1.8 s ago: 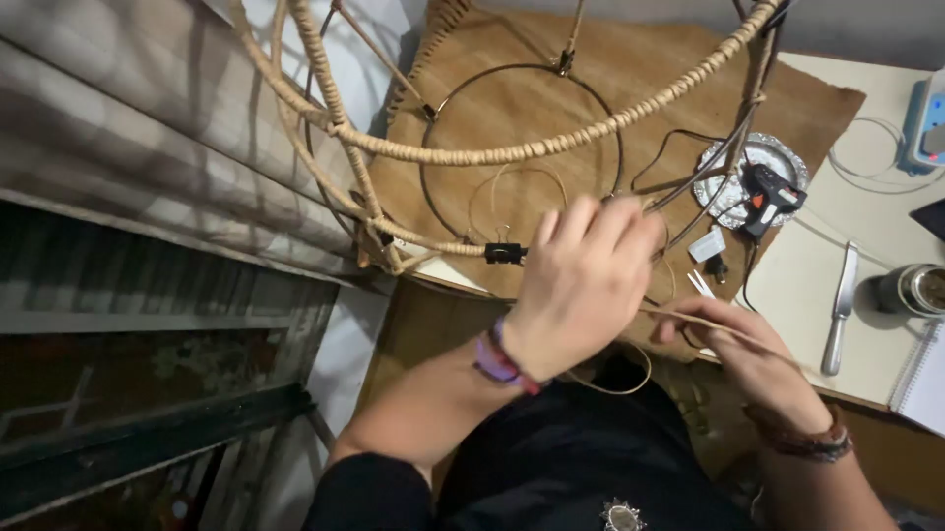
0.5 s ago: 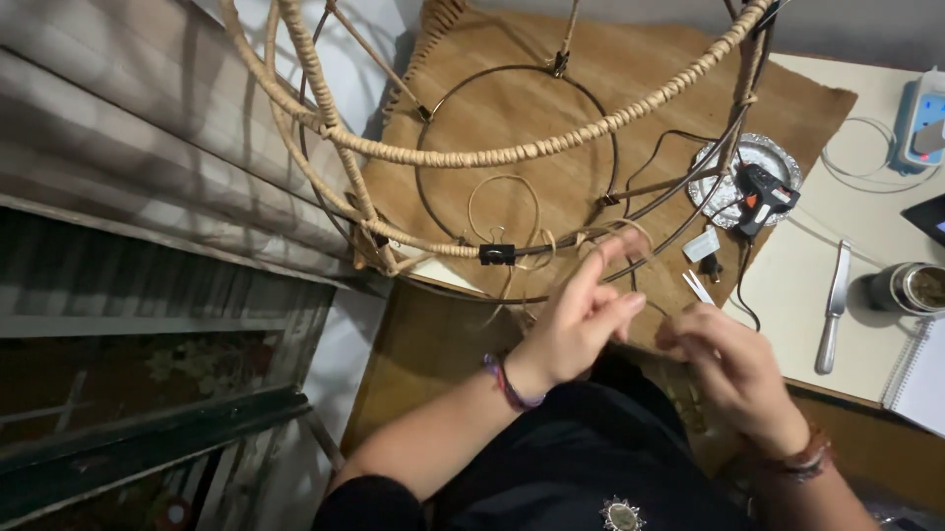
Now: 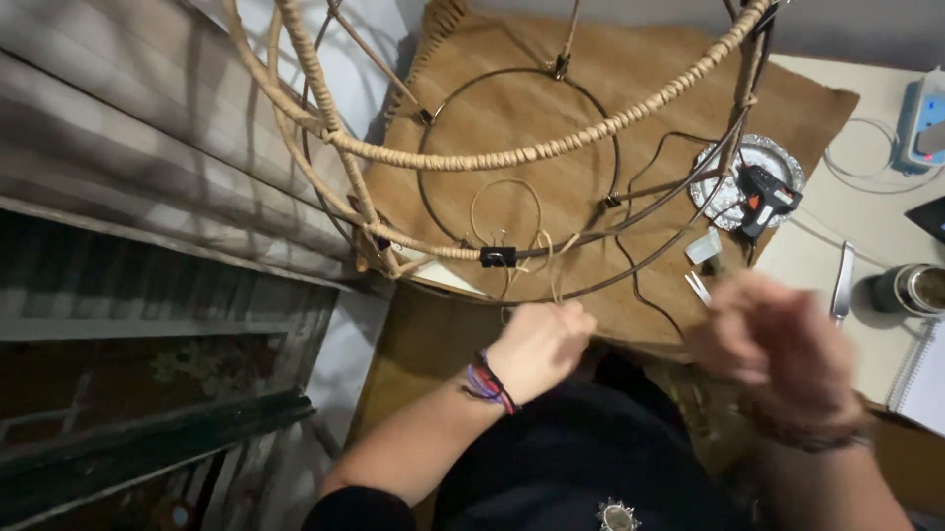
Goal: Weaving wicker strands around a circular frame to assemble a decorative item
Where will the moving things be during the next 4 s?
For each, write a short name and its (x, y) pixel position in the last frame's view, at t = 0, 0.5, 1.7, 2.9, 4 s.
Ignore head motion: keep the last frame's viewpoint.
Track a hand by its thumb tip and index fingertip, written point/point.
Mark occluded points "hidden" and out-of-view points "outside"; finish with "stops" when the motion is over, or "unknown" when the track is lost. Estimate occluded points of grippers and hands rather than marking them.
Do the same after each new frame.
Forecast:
loose wicker strand: (552, 273) (667, 345) (595, 289) (608, 266) (618, 241)
left hand: (572, 336)/(578, 342) (623, 418)/(612, 428) (613, 404)/(596, 410) (607, 377)/(596, 380) (599, 387)/(603, 386)
right hand: (813, 299)/(710, 307) (679, 336)/(635, 317) (662, 279)/(607, 273) (696, 307)/(626, 296) (750, 292)/(733, 352)

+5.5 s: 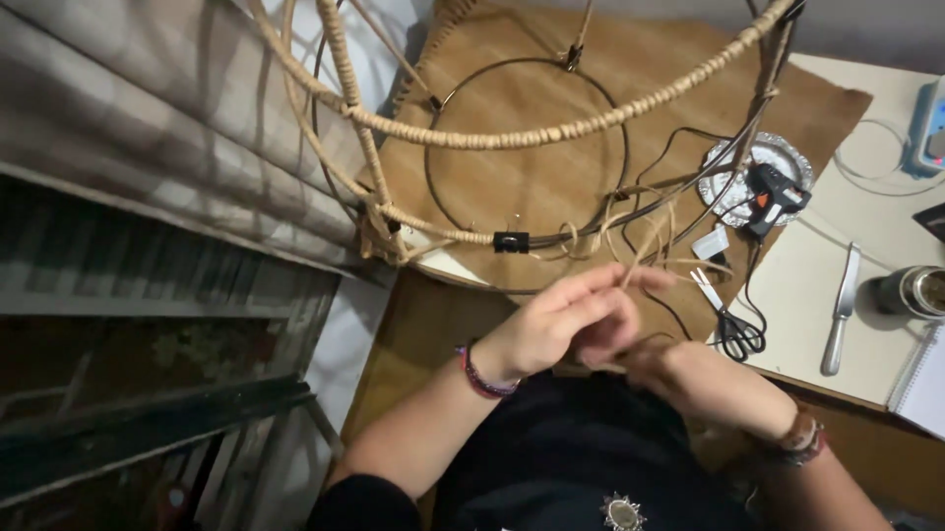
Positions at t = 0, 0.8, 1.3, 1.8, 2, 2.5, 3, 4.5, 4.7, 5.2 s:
loose wicker strand: (642, 258) (643, 279) (574, 294) (592, 285) (610, 329) (602, 263) (605, 264) (600, 309) (626, 284) (591, 267)
left hand: (625, 296)/(670, 282) (631, 272)/(623, 264) (584, 312)/(569, 261) (621, 368)/(600, 373) (588, 337)/(603, 325) (585, 374)/(588, 380) (613, 349)/(639, 349) (591, 291)/(639, 252) (645, 402)/(664, 414) (603, 393)/(602, 395)
right hand: (632, 379)/(635, 388) (664, 321)/(628, 300) (731, 295)/(695, 274) (653, 310)/(608, 299) (736, 303)/(685, 306) (703, 285)/(631, 284) (690, 298)/(680, 347) (649, 388)/(635, 389) (674, 326)/(629, 313) (688, 304)/(634, 304)

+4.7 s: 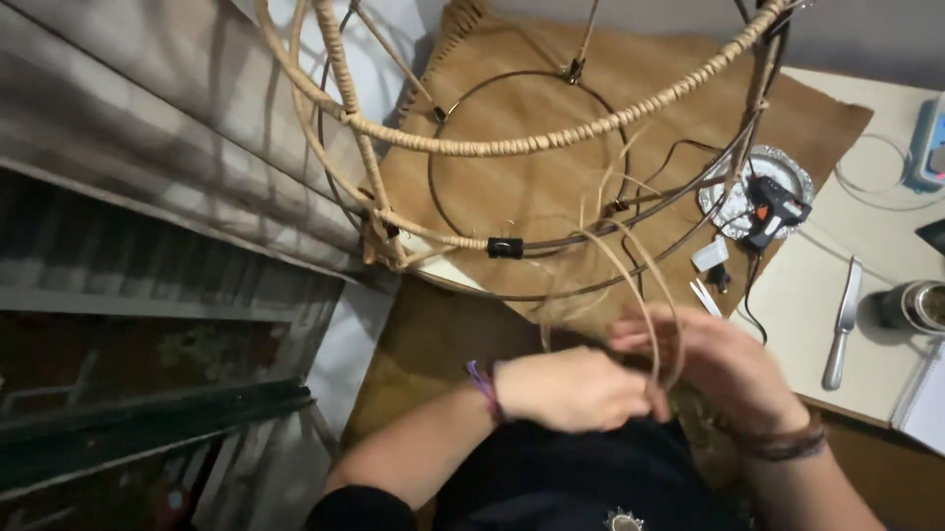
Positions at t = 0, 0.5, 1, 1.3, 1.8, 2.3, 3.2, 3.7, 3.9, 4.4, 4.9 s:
loose wicker strand: (628, 288) (593, 270) (585, 277) (619, 284) (592, 288) (596, 301) (587, 304) (561, 280) (537, 308) (526, 278) (537, 305)
black binder clip: (505, 248) (505, 248) (505, 248) (505, 248) (505, 248) (505, 248) (505, 248) (505, 248) (505, 248) (504, 244) (413, 220)
left hand: (644, 406)/(663, 419) (603, 396)/(603, 399) (625, 350)/(668, 337) (626, 420)/(635, 418) (641, 365)/(659, 364) (606, 309)/(647, 283) (596, 295)/(638, 268) (512, 287)/(499, 285) (524, 270)/(527, 219) (517, 265)/(538, 283) (507, 277)/(530, 297)
right hand: (674, 330)/(630, 317) (688, 309)/(634, 308) (691, 338)/(699, 381) (702, 349)/(643, 309) (697, 335)/(660, 362) (646, 376)/(629, 373) (653, 344)/(652, 346) (641, 293)/(643, 293) (559, 246)/(565, 220) (508, 256)/(515, 233) (408, 220)/(423, 209)

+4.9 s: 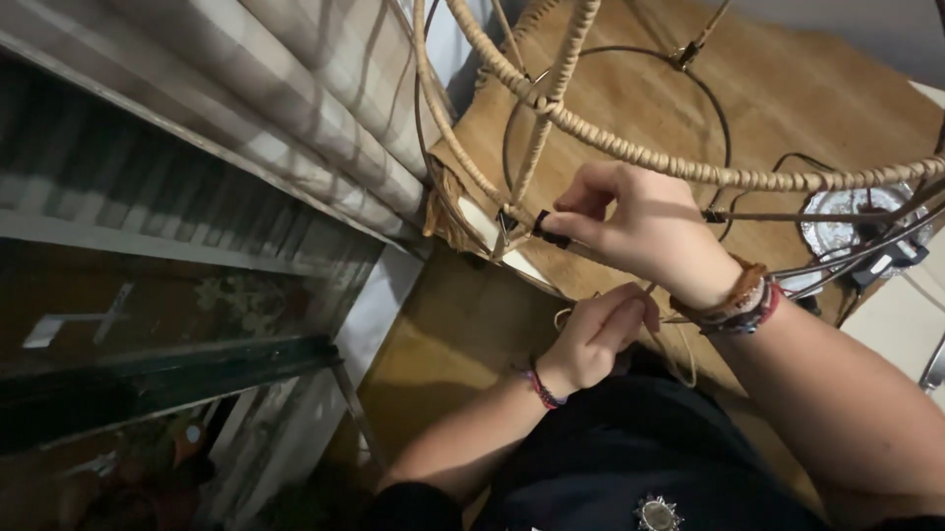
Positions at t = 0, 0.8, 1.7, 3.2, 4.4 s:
loose wicker strand: (667, 339) (700, 318) (730, 326) (716, 328) (697, 307)
left hand: (634, 301)/(660, 329) (662, 272)/(664, 302) (657, 284)/(693, 276) (682, 322)/(640, 332) (697, 311)/(665, 353)
right hand: (545, 227)/(560, 215) (651, 264)/(621, 258) (739, 330)/(774, 340) outside (704, 383)/(701, 374)

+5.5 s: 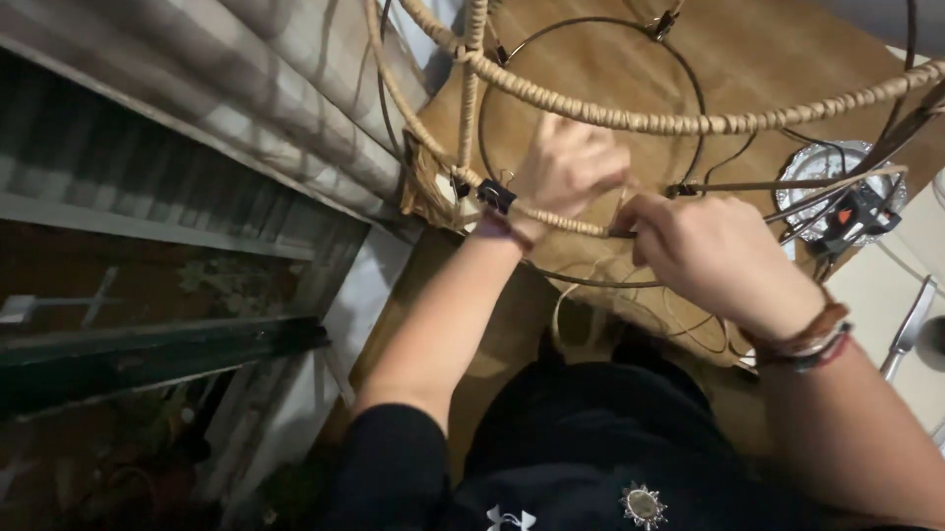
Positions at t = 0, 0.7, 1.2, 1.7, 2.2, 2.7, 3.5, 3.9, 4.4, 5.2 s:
loose wicker strand: (605, 273) (691, 271) (667, 330) (680, 278) (621, 319) (657, 338) (716, 279) (678, 308) (630, 332) (691, 279)
left hand: (627, 170)/(631, 171) (575, 236)/(638, 235) (608, 255)/(635, 269) (626, 281)/(597, 287) (593, 268)/(619, 272) (626, 163)/(629, 186) (603, 245)/(650, 244) (613, 249)/(633, 248) (605, 243)/(621, 260) (594, 242)/(656, 246)
right hand: (643, 221)/(629, 234) (690, 330)/(678, 343) (766, 397)/(774, 374) (736, 321)/(705, 279) (846, 274)/(867, 216) (636, 220)/(635, 225) (734, 338)/(714, 349) (885, 293)/(907, 279) (633, 224)/(634, 228) (655, 352)/(633, 345)

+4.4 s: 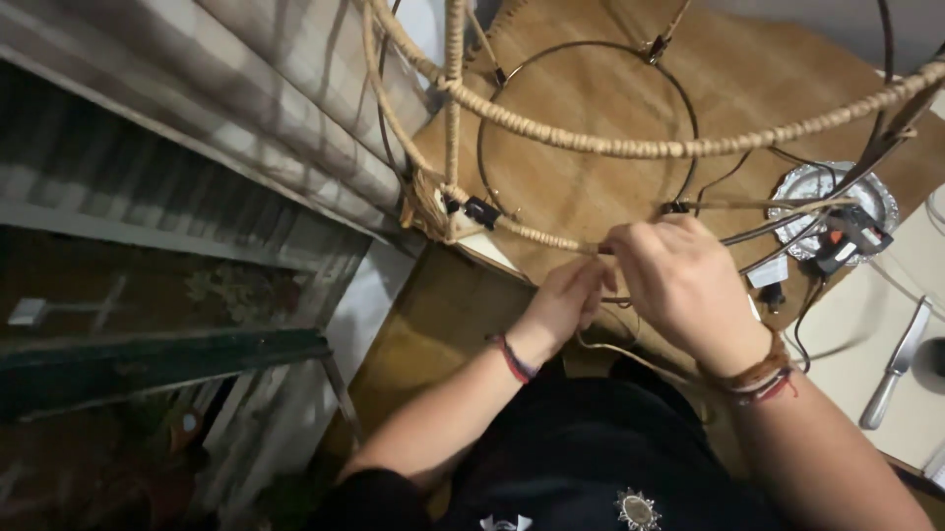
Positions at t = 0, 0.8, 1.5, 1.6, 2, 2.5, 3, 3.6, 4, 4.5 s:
loose wicker strand: (620, 351) (672, 301) (642, 294) (641, 303) (642, 290) (650, 261) (712, 290) (692, 237) (599, 323) (577, 352)
left hand: (596, 262)/(612, 279) (579, 263)/(640, 268) (603, 275)/(610, 304) (598, 277)/(624, 287) (644, 301)/(612, 300) (645, 293)/(620, 279) (648, 293)/(619, 305) (619, 284)/(623, 260) (592, 274)/(605, 293) (586, 273)/(614, 299)
right hand: (617, 246)/(618, 250) (634, 373)/(615, 365) (671, 403)/(657, 387) (641, 389)/(631, 373) (637, 380)/(625, 364) (670, 393)/(645, 392) (845, 253)/(828, 283) (756, 374)/(770, 393) (727, 308)/(755, 319) (644, 249)/(627, 256)

